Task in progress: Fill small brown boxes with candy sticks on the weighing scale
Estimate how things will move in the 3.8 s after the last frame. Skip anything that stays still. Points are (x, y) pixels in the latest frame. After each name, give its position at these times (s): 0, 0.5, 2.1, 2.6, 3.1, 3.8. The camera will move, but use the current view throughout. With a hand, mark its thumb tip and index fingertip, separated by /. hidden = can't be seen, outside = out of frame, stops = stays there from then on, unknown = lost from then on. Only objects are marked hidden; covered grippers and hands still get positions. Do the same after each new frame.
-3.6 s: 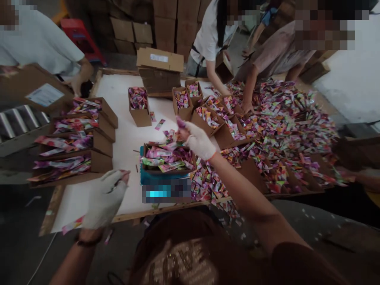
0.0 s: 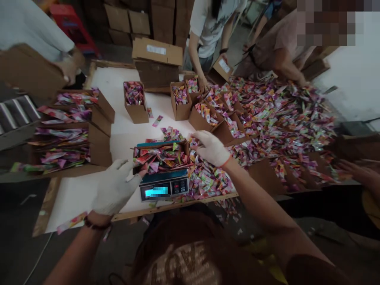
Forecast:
small brown candy box: (161, 158) (162, 159) hidden hidden (64, 171) (64, 171)
small brown candy box: (230, 131) (230, 131) (230, 132) (231, 132) (167, 153) (166, 153)
right hand: (192, 147)/(187, 139) (223, 145)/(222, 145) (221, 134)/(221, 132) (236, 146)/(240, 149) (181, 165)/(178, 165) (170, 158)/(161, 151)

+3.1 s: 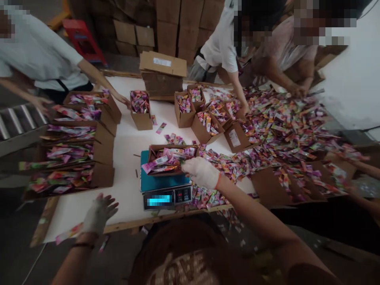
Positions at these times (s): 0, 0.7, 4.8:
small brown candy box: (172, 162) (172, 161) (75, 172)
right hand: (186, 173)/(183, 173) (175, 166)/(165, 159) (199, 178)/(197, 166)

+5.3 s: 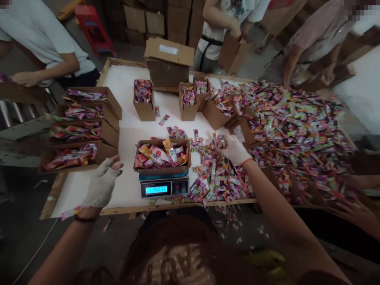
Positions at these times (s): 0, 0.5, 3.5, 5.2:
small brown candy box: (162, 156) (162, 156) (82, 186) hidden
small brown candy box: (218, 110) (218, 110) (213, 154) (160, 157)
handful of candy sticks: (221, 144) (171, 139) hidden hidden
right hand: (216, 150)/(215, 143) (176, 149)/(168, 147) (216, 173)/(209, 163) (205, 162)/(201, 156)

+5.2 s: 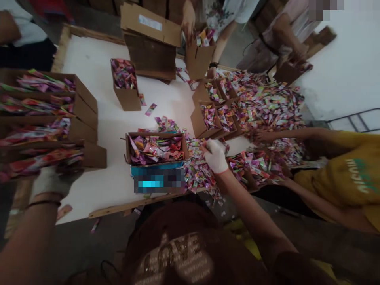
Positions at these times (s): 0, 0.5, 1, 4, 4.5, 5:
small brown candy box: (205, 120) (205, 120) (205, 120) (205, 120) (205, 120) (156, 148)
handful of candy sticks: hidden (204, 153) (163, 130) hidden hidden hidden
right hand: (200, 152)/(195, 147) (207, 159)/(203, 156) (171, 150)/(151, 129) (169, 142)/(162, 139) (207, 140)/(197, 133) (164, 148)/(157, 146)

